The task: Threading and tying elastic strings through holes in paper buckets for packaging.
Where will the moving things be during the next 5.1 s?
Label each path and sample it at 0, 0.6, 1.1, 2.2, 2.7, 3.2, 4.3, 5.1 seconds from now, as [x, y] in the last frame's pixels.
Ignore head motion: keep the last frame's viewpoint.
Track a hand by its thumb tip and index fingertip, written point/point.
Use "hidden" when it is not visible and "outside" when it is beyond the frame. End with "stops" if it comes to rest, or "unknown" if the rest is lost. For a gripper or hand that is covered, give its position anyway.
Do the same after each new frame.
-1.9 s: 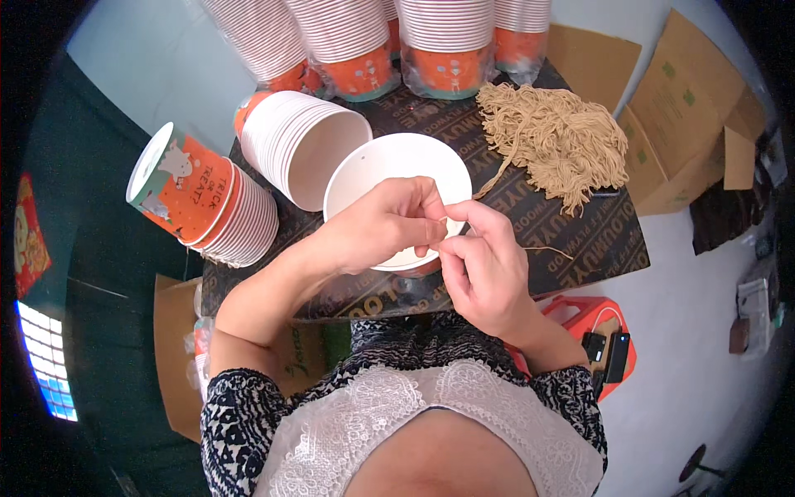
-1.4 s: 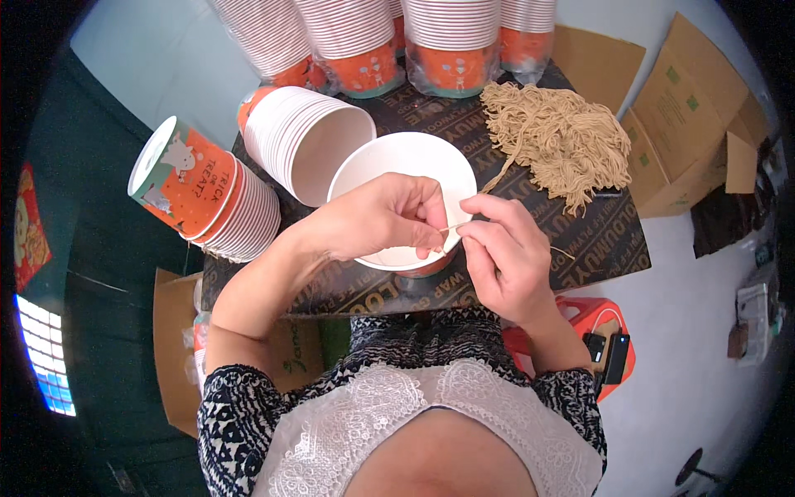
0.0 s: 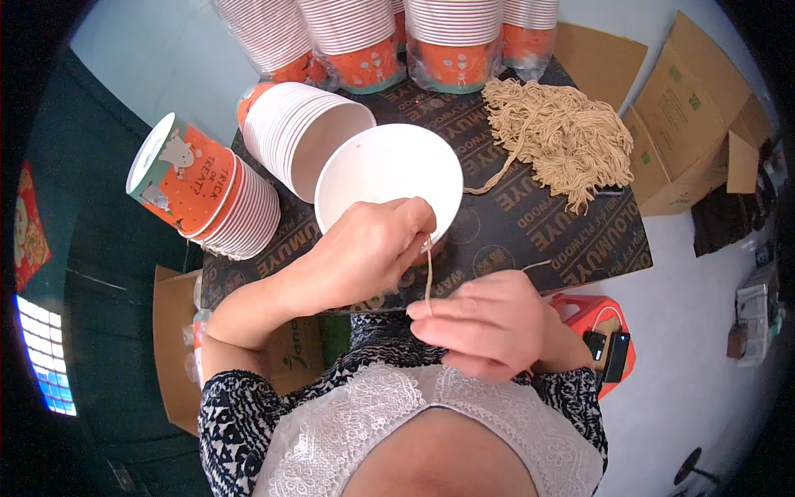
orange paper bucket with white interior: [389, 194] [388, 184] [390, 183] [364, 197] stops
tan elastic string: [429, 298] [437, 278] [435, 281] [456, 199] [437, 216] [429, 213] [425, 219] [425, 219]
left hand: [423, 243]/[420, 231] [411, 252]/[421, 229] [421, 251]/[424, 236] [407, 221]/[401, 222] [405, 220]/[398, 220] [403, 221]/[398, 220] [406, 230]/[409, 215] [412, 225]/[400, 218]
right hand: [448, 340]/[430, 321] [448, 232]/[437, 209] [443, 239]/[445, 230] [463, 224]/[456, 214] [433, 226]/[436, 221] [433, 217]/[433, 216] [435, 217]/[427, 216] [431, 218]/[424, 219]

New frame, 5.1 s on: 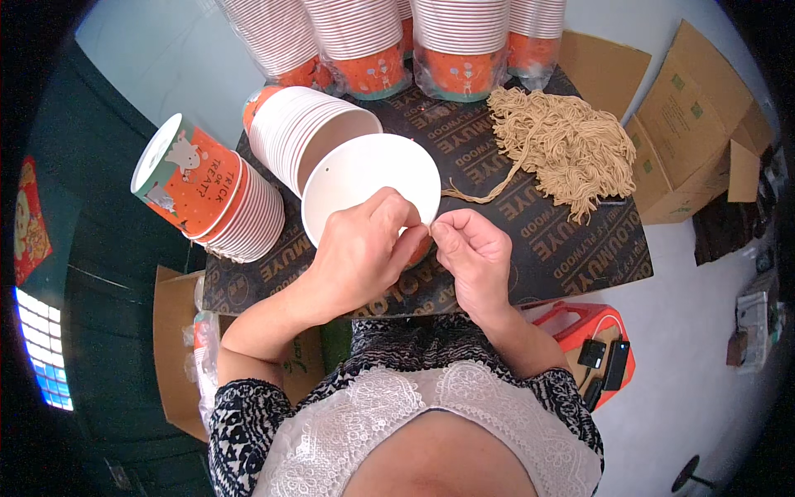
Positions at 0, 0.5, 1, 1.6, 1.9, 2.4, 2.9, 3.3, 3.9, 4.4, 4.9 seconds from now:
left hand: [417, 233]/[405, 225] [419, 237]/[416, 229] [415, 235]/[412, 227] [414, 232]/[409, 216] [414, 230]/[409, 223] [411, 230]/[407, 226] [411, 230]/[409, 225] [413, 228]/[409, 230] [413, 234]/[410, 234] [415, 234]/[412, 235] [418, 238]/[415, 244]
right hand: [436, 226]/[429, 227] [434, 227]/[425, 228] [441, 225]/[427, 231] [439, 237]/[430, 250] [442, 232]/[434, 222] [435, 223]/[435, 216] [435, 224]/[430, 222] [431, 226]/[428, 222] [427, 232]/[430, 227] stops

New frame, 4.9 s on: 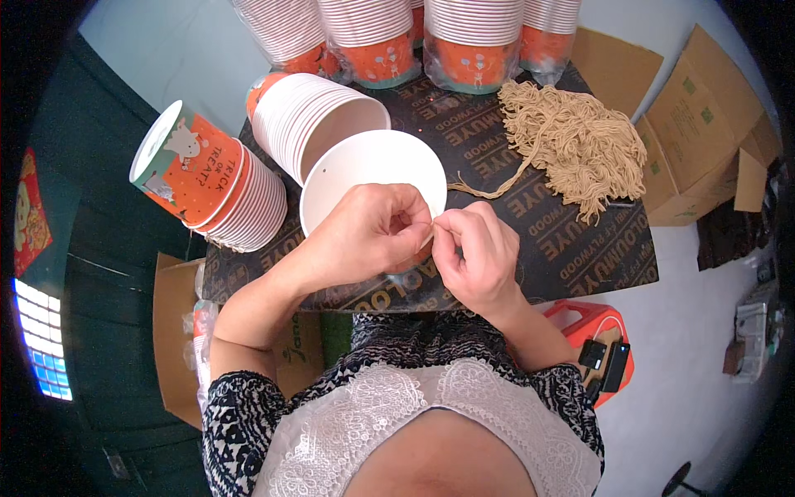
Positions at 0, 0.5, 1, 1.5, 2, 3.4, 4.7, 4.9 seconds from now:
orange paper bucket with white interior: [374, 199] [368, 207] [367, 208] [368, 209] [375, 208] [377, 209] [379, 211] [384, 211]
tan elastic string: [434, 224] [430, 227] [427, 230] [442, 233] [448, 231] [447, 231] [446, 231] [456, 237]
left hand: [424, 234]/[420, 240] [425, 231]/[430, 228] [424, 235]/[422, 235] [420, 238]/[418, 237] [417, 224]/[423, 224] [430, 228]/[429, 232] [434, 234]/[429, 238] [432, 241]/[428, 241]
right hand: [436, 227]/[443, 222] [436, 225]/[441, 221] [429, 230]/[436, 222] [452, 232]/[456, 227] [453, 231]/[457, 229] [452, 233]/[457, 231] [450, 223]/[450, 218] [463, 226]/[464, 210]

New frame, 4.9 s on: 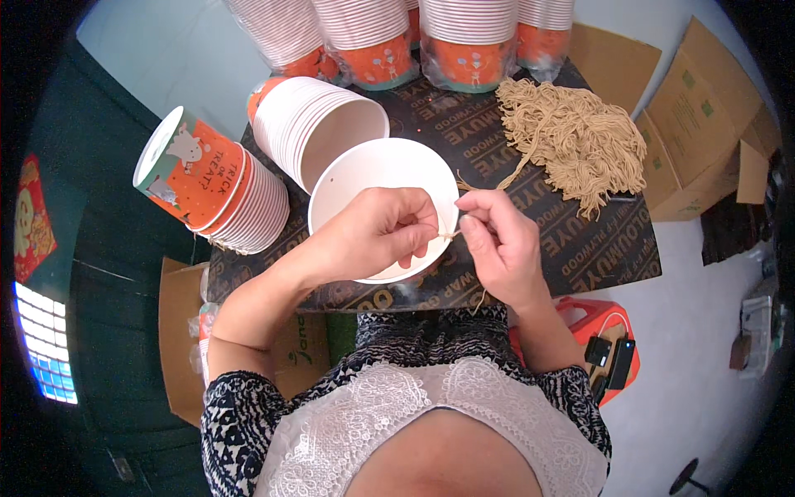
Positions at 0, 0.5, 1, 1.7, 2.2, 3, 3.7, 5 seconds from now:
orange paper bucket with white interior: [384, 210] [383, 210] [382, 209] [447, 175] [429, 133] [390, 175] [368, 188] [371, 194]
tan elastic string: [456, 234] [468, 240] [510, 252] [464, 211] [476, 125] [433, 200] [429, 165] [437, 164]
left hand: [432, 238]/[429, 238] [427, 235]/[425, 239] [300, 188]/[332, 181] [407, 228]/[414, 215] [455, 180]/[444, 184] [436, 221]/[429, 206] [397, 242]/[399, 229] [378, 248]/[372, 246]
right hand: [463, 222]/[463, 206] [477, 245]/[484, 250] [559, 280]/[541, 276] [490, 187]/[481, 176] [513, 188]/[489, 167] [539, 328]/[546, 330] [455, 249]/[447, 244] [439, 239]/[446, 247]

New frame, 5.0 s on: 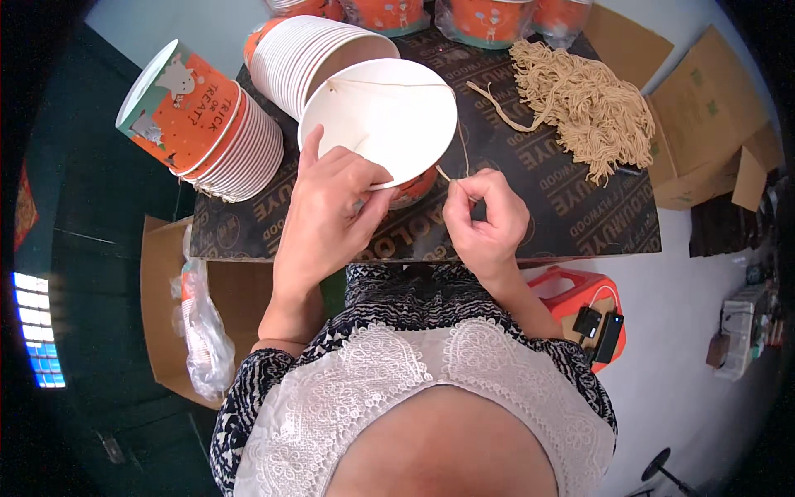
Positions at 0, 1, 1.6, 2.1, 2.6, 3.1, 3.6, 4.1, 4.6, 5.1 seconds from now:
tan elastic string: [456, 106] [457, 107] [455, 102] [453, 102] [449, 96] [455, 103] [433, 94] [425, 102] [423, 129] [431, 137]
left hand: [384, 190]/[379, 186] [434, 218]/[410, 236] [369, 166]/[369, 168] [392, 149]/[403, 140] [412, 162]/[420, 156] [402, 161]/[395, 164] [414, 170]/[403, 180] [435, 166]/[430, 169] [443, 161]/[437, 169] [441, 154]/[433, 158]
right hand: [451, 185]/[460, 193] [439, 223]/[450, 220] [449, 189]/[456, 193] [443, 185]/[452, 186] [434, 177]/[442, 176] [462, 177]/[470, 173] [453, 152]/[453, 143] [455, 147]/[459, 137] [428, 134]/[432, 110] [455, 166]/[458, 153]

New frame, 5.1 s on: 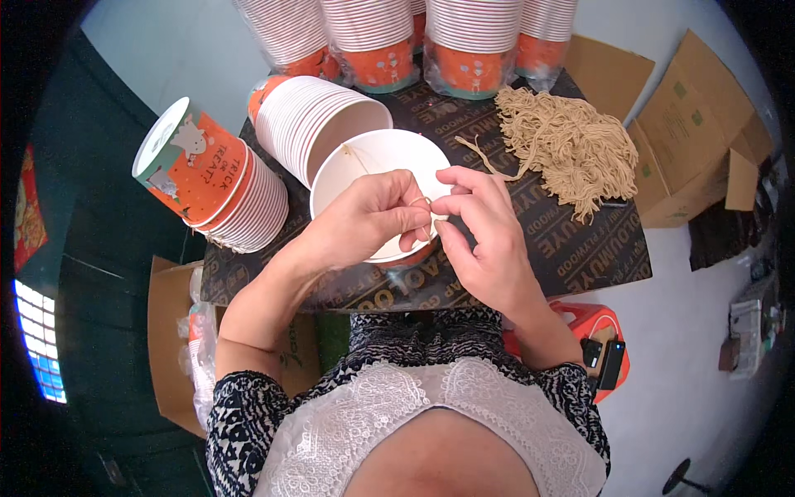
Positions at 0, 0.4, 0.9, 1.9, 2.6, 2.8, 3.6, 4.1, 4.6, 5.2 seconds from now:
orange paper bucket with white interior: [381, 198] [381, 196] [385, 198] [379, 189] [383, 190] [386, 188] [386, 182] [383, 183] [388, 184] [393, 185]
tan elastic string: [420, 200] [421, 197] [425, 195] [411, 209] [435, 198] [430, 192] [428, 183] [419, 182] [417, 184] [426, 185]
left hand: [429, 215]/[422, 219] [429, 213]/[420, 216] [431, 204]/[426, 214] [394, 205]/[390, 201] [422, 212]/[409, 219] [426, 210]/[415, 214] [419, 201]/[406, 210] [428, 214]/[428, 207] [432, 211]/[424, 209] [431, 206]/[422, 201]
right hand: [442, 225]/[444, 213] [434, 223]/[435, 212] [436, 221]/[446, 214] [448, 212]/[452, 206] [439, 198]/[439, 194] [440, 191]/[443, 183] [438, 184]/[437, 170] [427, 187]/[427, 174] [447, 192]/[447, 184] [440, 212]/[449, 208]

